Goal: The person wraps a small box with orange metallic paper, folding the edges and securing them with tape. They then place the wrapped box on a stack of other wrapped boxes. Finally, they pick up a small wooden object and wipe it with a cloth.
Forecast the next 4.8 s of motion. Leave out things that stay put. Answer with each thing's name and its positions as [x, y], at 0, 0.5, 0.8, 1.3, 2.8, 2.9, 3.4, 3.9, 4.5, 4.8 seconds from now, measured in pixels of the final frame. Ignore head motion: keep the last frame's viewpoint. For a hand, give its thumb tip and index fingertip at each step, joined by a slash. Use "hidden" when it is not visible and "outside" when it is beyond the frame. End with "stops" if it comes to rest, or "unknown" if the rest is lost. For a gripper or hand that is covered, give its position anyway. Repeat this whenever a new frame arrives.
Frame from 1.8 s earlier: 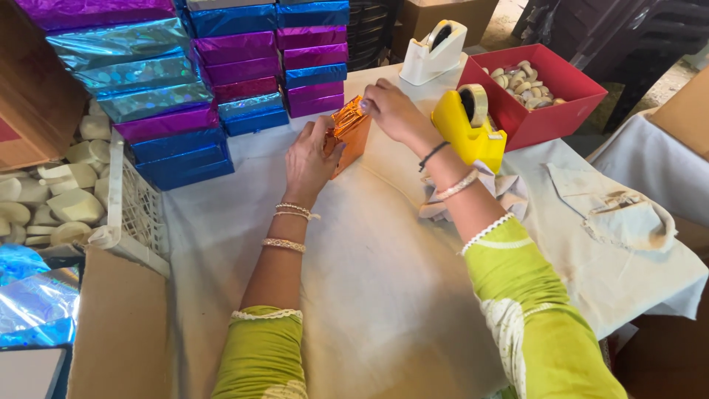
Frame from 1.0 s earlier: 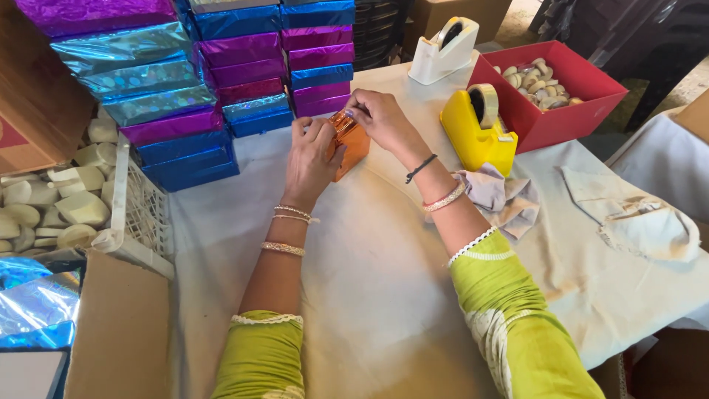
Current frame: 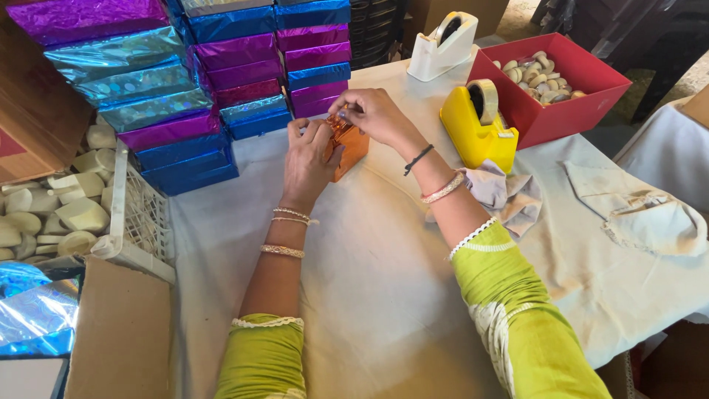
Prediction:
orange foil-wrapped box: [346, 145] [347, 147] [347, 148] [347, 143] [320, 124] [321, 126] [335, 120] [325, 127] [343, 114] [341, 111]
left hand: [340, 150]/[332, 132] [341, 151]/[333, 133] [341, 150]/[334, 131] [340, 150]/[333, 131] [329, 147]/[332, 129] [333, 157]/[340, 138] [295, 129]/[273, 101] [303, 136]/[282, 96] [336, 148]/[318, 93] [321, 144]/[343, 123]
right hand: [342, 115]/[334, 114] [338, 116]/[336, 113] [334, 121]/[338, 113] [343, 103]/[349, 97] [371, 88]/[344, 102] [366, 87]/[341, 100] [366, 100]/[361, 100] [355, 98]/[345, 102] [376, 91]/[361, 96] [374, 92]/[360, 91]

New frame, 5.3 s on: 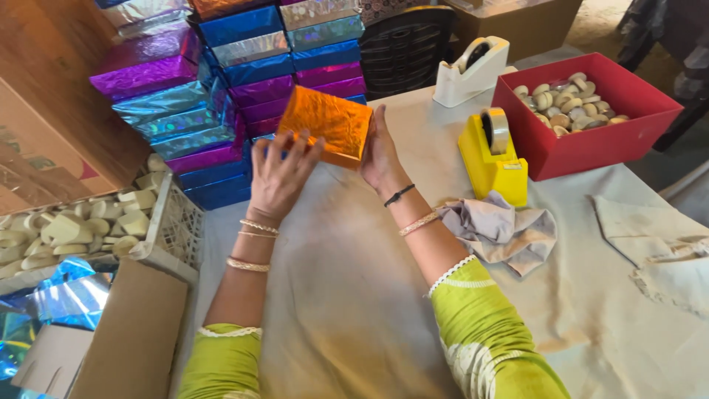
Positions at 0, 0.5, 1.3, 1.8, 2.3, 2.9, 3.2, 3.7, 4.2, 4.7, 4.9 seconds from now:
orange foil-wrapped box: [325, 127] [135, 27] [133, 30] [117, 35] hidden hidden hidden hidden hidden hidden hidden
left hand: [305, 160]/[320, 138] [115, 49]/[115, 40] [142, 60]/[120, 35] [239, 146]/[240, 129] [294, 225]/[294, 212] [134, 187]/[133, 190] [136, 194]/[118, 194] [142, 190]/[135, 186] [135, 199]/[121, 188] [127, 192]/[117, 189] [130, 203]/[115, 210]
right hand: [381, 105]/[343, 108] [394, 120]/[374, 122] [396, 128]/[374, 134] [388, 136]/[378, 143] [364, 158]/[366, 159] [366, 158]/[367, 159] [362, 155]/[364, 156] [361, 155]/[364, 155] [362, 154]/[363, 154] [385, 161]/[394, 148] [421, 178]/[426, 154]

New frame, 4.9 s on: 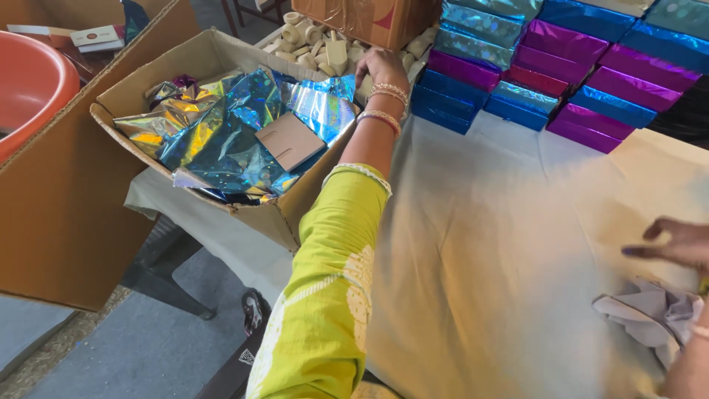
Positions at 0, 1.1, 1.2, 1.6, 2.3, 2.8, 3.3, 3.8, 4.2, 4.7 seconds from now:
pale lilac wiping cloth: [651, 317] [553, 262] [558, 261] [636, 216] [648, 229] [690, 236] [676, 248] [646, 219] [660, 219] [642, 226]
wooden spinning top: hidden hidden hidden hidden hidden [676, 187] [689, 202] [605, 176] [579, 177] [579, 177]
wooden spinning top: hidden hidden hidden hidden [545, 168] [545, 168] [545, 168] [545, 168] [527, 174] [566, 181]
left hand: [385, 68]/[372, 65] [392, 84]/[386, 69] [396, 68]/[388, 56] [517, 104]/[530, 85] [605, 220]/[638, 203] [617, 217]/[646, 190] [646, 232]/[641, 204] [577, 197]/[584, 171] [510, 198]/[524, 154] [622, 235]/[640, 198]
right hand: [626, 255]/[652, 238] [556, 266]/[558, 224] [571, 255]/[572, 221] [658, 209]/[677, 182] [638, 197]/[635, 191] [647, 211]/[655, 202] [657, 223]/[625, 206] [643, 206]/[643, 199] [678, 208]/[690, 202] [608, 213]/[631, 202]

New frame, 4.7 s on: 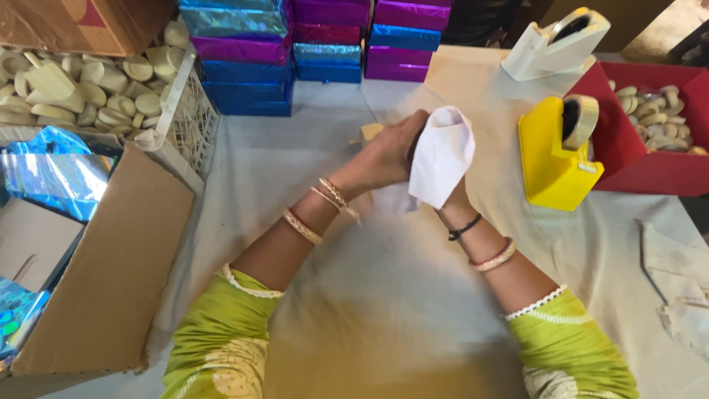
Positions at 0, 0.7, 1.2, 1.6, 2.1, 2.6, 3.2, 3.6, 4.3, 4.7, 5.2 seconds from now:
pale lilac wiping cloth: [439, 158] [453, 154] [463, 144] [461, 156] [456, 165] [454, 165] stops
wooden spinning top: [366, 142] [428, 141] [354, 121] [354, 125] [335, 124] stops
left hand: [433, 169]/[430, 128] [432, 164]/[444, 124] [352, 135]/[365, 103] [347, 123]/[359, 101] [175, 52]/[167, 54] [180, 47]/[168, 60] [153, 59]/[129, 66] [125, 74]/[105, 68] [142, 85]/[138, 66] [140, 63]/[132, 63] [136, 69]/[131, 70]
right hand: [420, 146]/[432, 127] [456, 119]/[439, 114] [471, 131]/[479, 101] [446, 156]/[451, 129] [445, 158]/[456, 146] [446, 157]/[457, 153] stops

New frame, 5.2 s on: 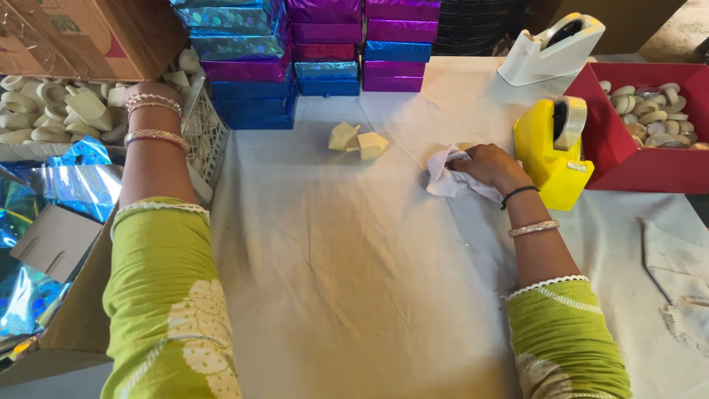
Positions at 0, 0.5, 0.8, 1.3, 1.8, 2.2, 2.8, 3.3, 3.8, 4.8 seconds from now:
pale lilac wiping cloth: [456, 174] [455, 171] [455, 169] [391, 150] [389, 173] [391, 179] [411, 174] [495, 191] [502, 189] [502, 189]
small round wooden pieces: hidden hidden hidden [370, 118] [381, 144] [386, 146] [394, 150] [401, 161] [402, 156] [402, 151]
left hand: [171, 93]/[166, 95] [171, 94]/[162, 94] [192, 83]/[179, 67] [383, 129]/[385, 124] [391, 147]/[388, 138] [392, 165]/[394, 124] [397, 169]/[399, 127] [398, 160]/[406, 153] [398, 156]/[404, 141] [390, 142]/[401, 143]
right hand: [449, 165]/[461, 164] [447, 164]/[458, 163] [448, 160]/[460, 160] [401, 132]/[400, 114] [390, 159]/[395, 141] [393, 158]/[389, 139] [415, 149]/[403, 137] [499, 158]/[484, 146] [418, 148]/[414, 139] [398, 165]/[396, 140]

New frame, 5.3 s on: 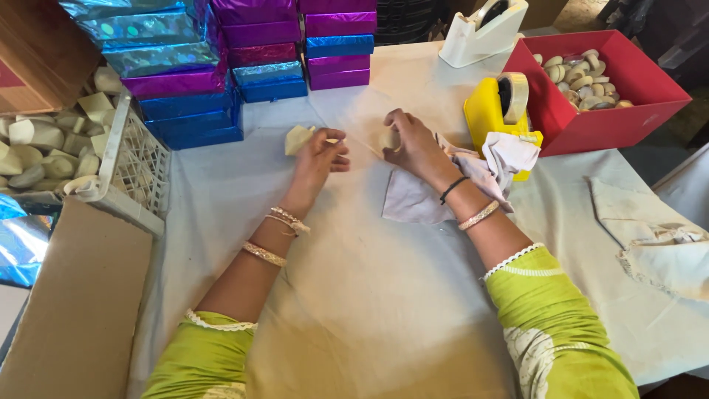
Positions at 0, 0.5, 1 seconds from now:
left hand: [340, 143]/[344, 138] [361, 179]/[366, 182] [373, 195]/[373, 196]
right hand: [384, 151]/[389, 123] [389, 155]/[399, 111] [447, 184]/[452, 165]

